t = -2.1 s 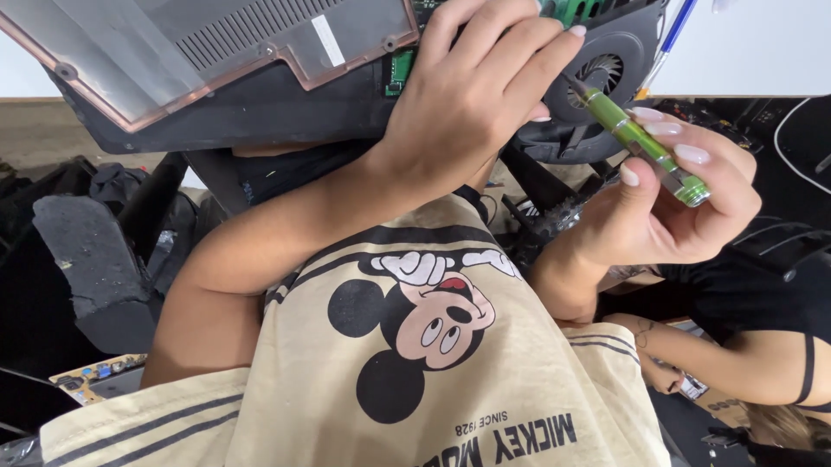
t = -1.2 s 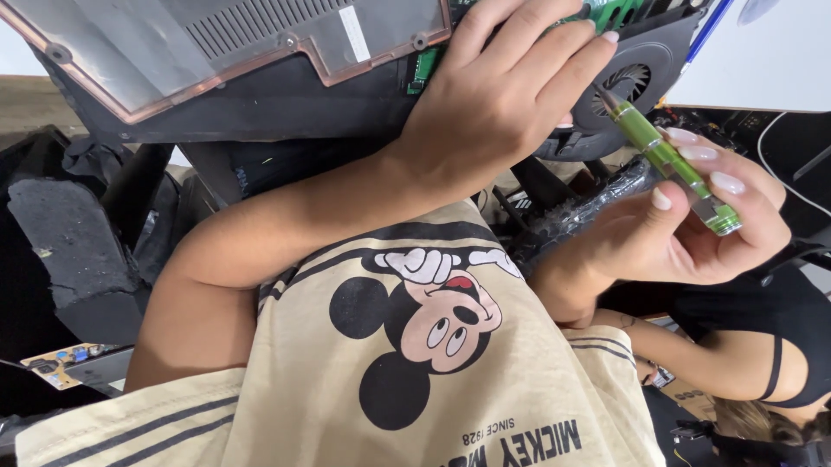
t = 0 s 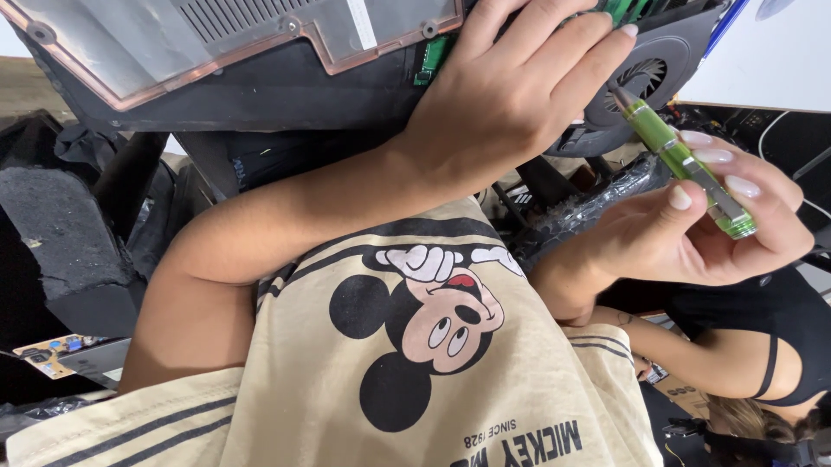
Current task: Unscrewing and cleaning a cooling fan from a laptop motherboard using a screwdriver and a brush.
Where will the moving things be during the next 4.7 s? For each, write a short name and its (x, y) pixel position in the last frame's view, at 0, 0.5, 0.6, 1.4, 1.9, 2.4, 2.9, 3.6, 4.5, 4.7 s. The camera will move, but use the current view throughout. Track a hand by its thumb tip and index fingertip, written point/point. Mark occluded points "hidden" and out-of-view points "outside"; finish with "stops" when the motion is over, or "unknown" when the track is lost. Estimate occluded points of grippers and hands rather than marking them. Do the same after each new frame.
green precision screwdriver: (686, 166) (689, 157) (686, 156) (682, 160) (687, 181) (676, 227) (666, 228) (662, 231) (675, 202) (674, 197)
black laptop cooling fan: (640, 78) (639, 79) (639, 77) (659, 64) (649, 89) (640, 109) (640, 125) (634, 129) (630, 109) (629, 103)
left hand: (612, 48)/(623, 34) (612, 50)/(624, 33) (611, 48)/(625, 31) (620, 47)/(639, 1) unknown
right hand: (697, 193)/(726, 193) (706, 184)/(740, 188) (703, 179)/(738, 189) (687, 176)/(727, 188) (684, 201)/(727, 209) (684, 265)/(719, 258) (679, 253)/(707, 252) (665, 235)/(741, 265) (687, 224)/(735, 235) (680, 219)/(733, 226)

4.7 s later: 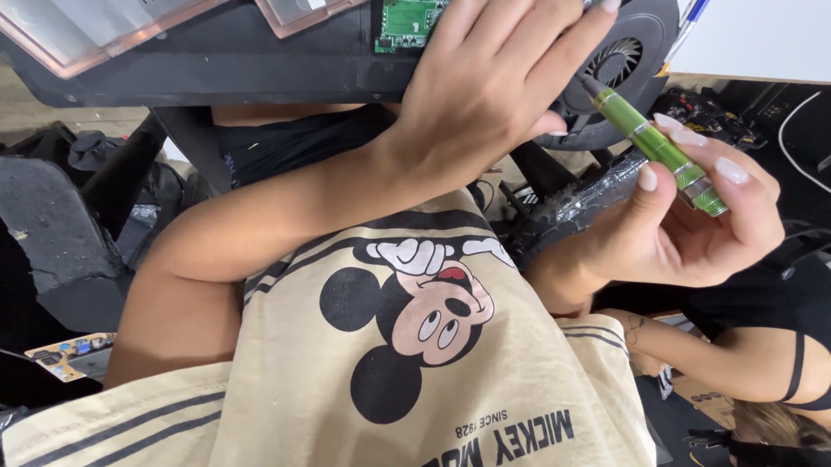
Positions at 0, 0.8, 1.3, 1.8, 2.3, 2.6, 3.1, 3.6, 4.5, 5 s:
green precision screwdriver: (656, 145) (649, 139) (641, 143) (643, 144) (638, 139) (633, 140) (608, 145) (617, 138) (631, 127) (659, 140)
black laptop cooling fan: (614, 61) (615, 61) (613, 61) (616, 60) (615, 62) (616, 58) (609, 63) (603, 62) (637, 72) (614, 71)
left hand: (564, 134)/(604, 8) (570, 110)/(589, 16) (568, 91)/(589, 14) (571, 99)/(587, 13) (568, 101)/(584, 12) (581, 118)/(588, 4) (585, 37)/(597, 1) (625, 208)/(691, 206) (604, 161)/(627, 142) (646, 196)/(664, 159)
right hand: (663, 169)/(724, 173) (664, 156)/(717, 165) (658, 152)/(701, 164) (671, 161)/(711, 168) (645, 147)/(702, 152) (650, 145)/(693, 154) (624, 164)/(668, 159) (602, 154)/(584, 133) (581, 103)/(636, 21) (574, 89)/(593, 44)

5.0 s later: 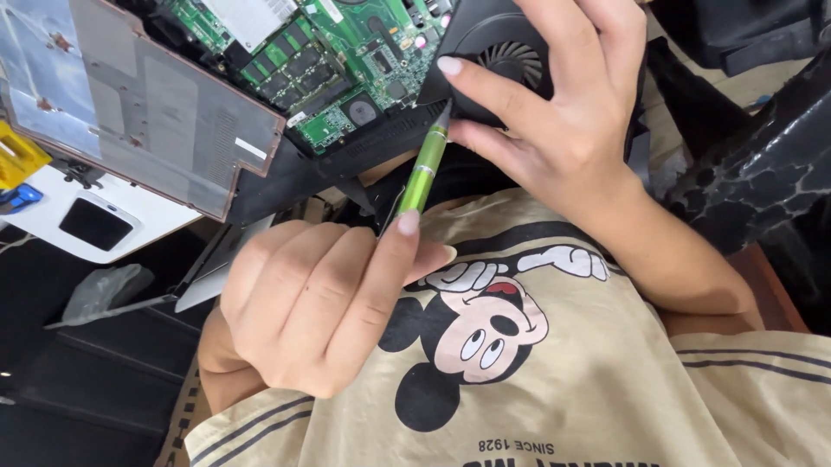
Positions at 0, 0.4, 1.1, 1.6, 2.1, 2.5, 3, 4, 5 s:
green precision screwdriver: (418, 188) (422, 180) (422, 182) (427, 183) (429, 180) (429, 179) (434, 176) (425, 182) (437, 178)
left hand: (442, 245)/(407, 214) (428, 238)/(416, 203) (426, 228)/(419, 220) (431, 230)/(425, 223) (435, 231)/(426, 223) (433, 232)/(426, 220) (440, 237)/(423, 211) (447, 242)/(403, 208) (439, 239)/(432, 216)
right hand: (442, 121)/(452, 64) (434, 105)/(447, 68) (441, 88)/(441, 87) (444, 81)/(440, 90) (445, 83)/(442, 87) (443, 81)/(442, 84) (442, 88)/(441, 84) (448, 85)/(445, 86) (448, 81)/(447, 84)

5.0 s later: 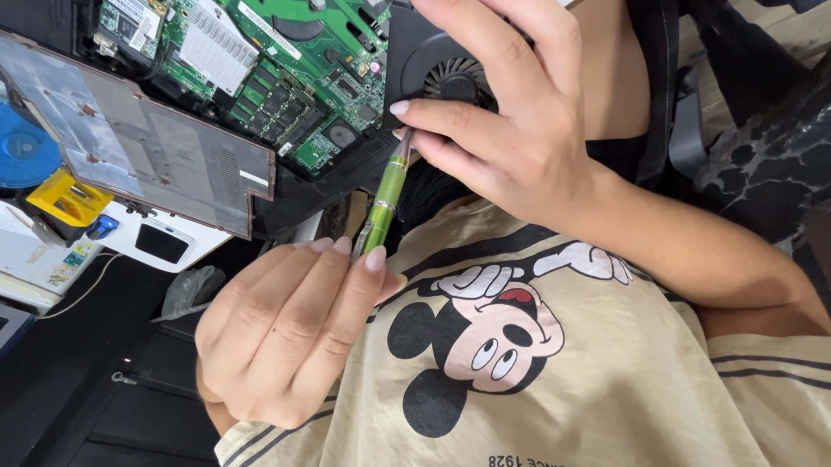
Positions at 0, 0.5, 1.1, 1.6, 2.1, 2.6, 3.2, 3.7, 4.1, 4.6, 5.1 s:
left hand: (391, 273)/(377, 254) (401, 275)/(354, 247) (401, 274)/(363, 246) (407, 287)/(397, 264) (399, 279)/(395, 271) (369, 275)/(375, 257) (381, 280)/(355, 258) (375, 281)/(372, 264) (377, 282)/(378, 268) (379, 287)/(387, 267) (403, 291)/(402, 278)
right hand: (402, 104)/(402, 106) (400, 107)/(403, 111) (402, 104)/(423, 119) (403, 123)/(417, 110) (400, 139)/(409, 81) (399, 137)/(410, 82) (398, 129)/(409, 81) (398, 130)/(407, 83) (395, 128)/(406, 84) (400, 127)/(407, 83) (402, 125)/(406, 83)

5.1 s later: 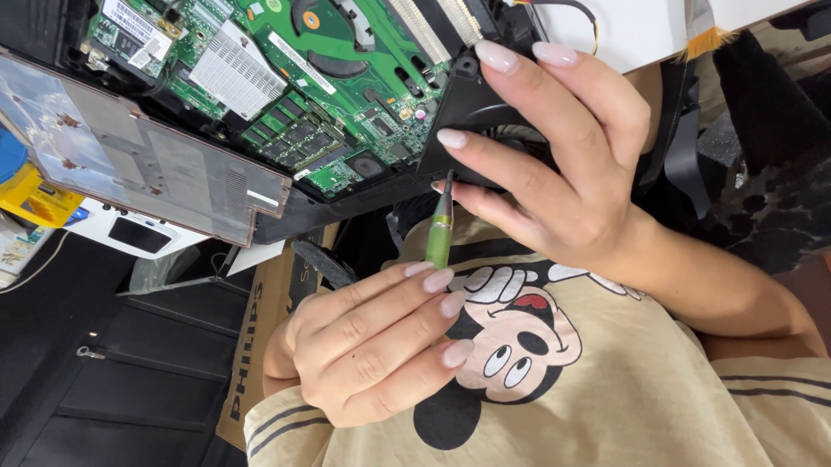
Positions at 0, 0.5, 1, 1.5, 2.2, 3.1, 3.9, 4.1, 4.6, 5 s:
green precision screwdriver: (435, 269) (437, 268) (434, 268) (436, 265) (421, 255) (418, 283) (420, 281) (437, 290) (433, 282) (425, 290)
left hand: (451, 354)/(454, 344) (457, 358)/(459, 348) (451, 368)/(464, 351) (453, 353)/(461, 341) (428, 353)/(443, 347) (445, 330)/(409, 318) (469, 346)/(434, 355) (446, 401)/(447, 378) (448, 341)/(412, 357) (464, 382)/(384, 347)
right hand: (454, 176)/(456, 126) (447, 164)/(447, 136) (450, 192)/(454, 144) (456, 192)/(479, 155) (457, 195)/(476, 157) (439, 185)/(456, 156) (428, 164)/(449, 137) (444, 181)/(428, 176) (451, 195)/(461, 113) (440, 193)/(427, 170)

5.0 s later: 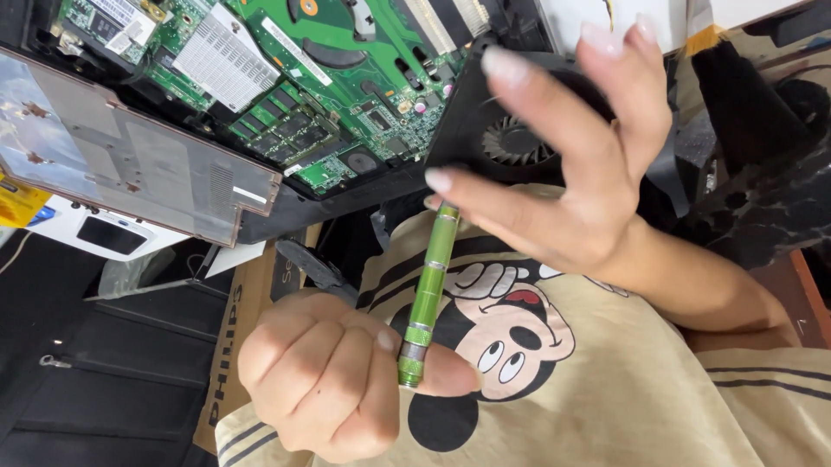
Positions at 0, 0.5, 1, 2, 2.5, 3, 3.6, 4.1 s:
green precision screwdriver: (428, 289) (447, 291) (428, 287) (449, 298) (518, 300) (453, 307) (359, 311) (406, 309)
black laptop cooling fan: (517, 130) (518, 129) (518, 127) (518, 141) (500, 153) (458, 175) (473, 162) (401, 198)
left hand: (470, 382)/(387, 349) (448, 374)/(458, 386) (473, 364)/(382, 364) (486, 377)/(426, 388) (515, 237)/(448, 147) (463, 257)/(439, 127) (494, 179)/(381, 153) (359, 168)/(363, 196)
right hand: (444, 190)/(429, 167) (451, 196)/(434, 166) (450, 195)/(429, 169) (451, 355)/(445, 298) (528, 249)/(528, 342) (467, 317)/(475, 338) (367, 331)/(355, 342) (422, 332)/(403, 374)

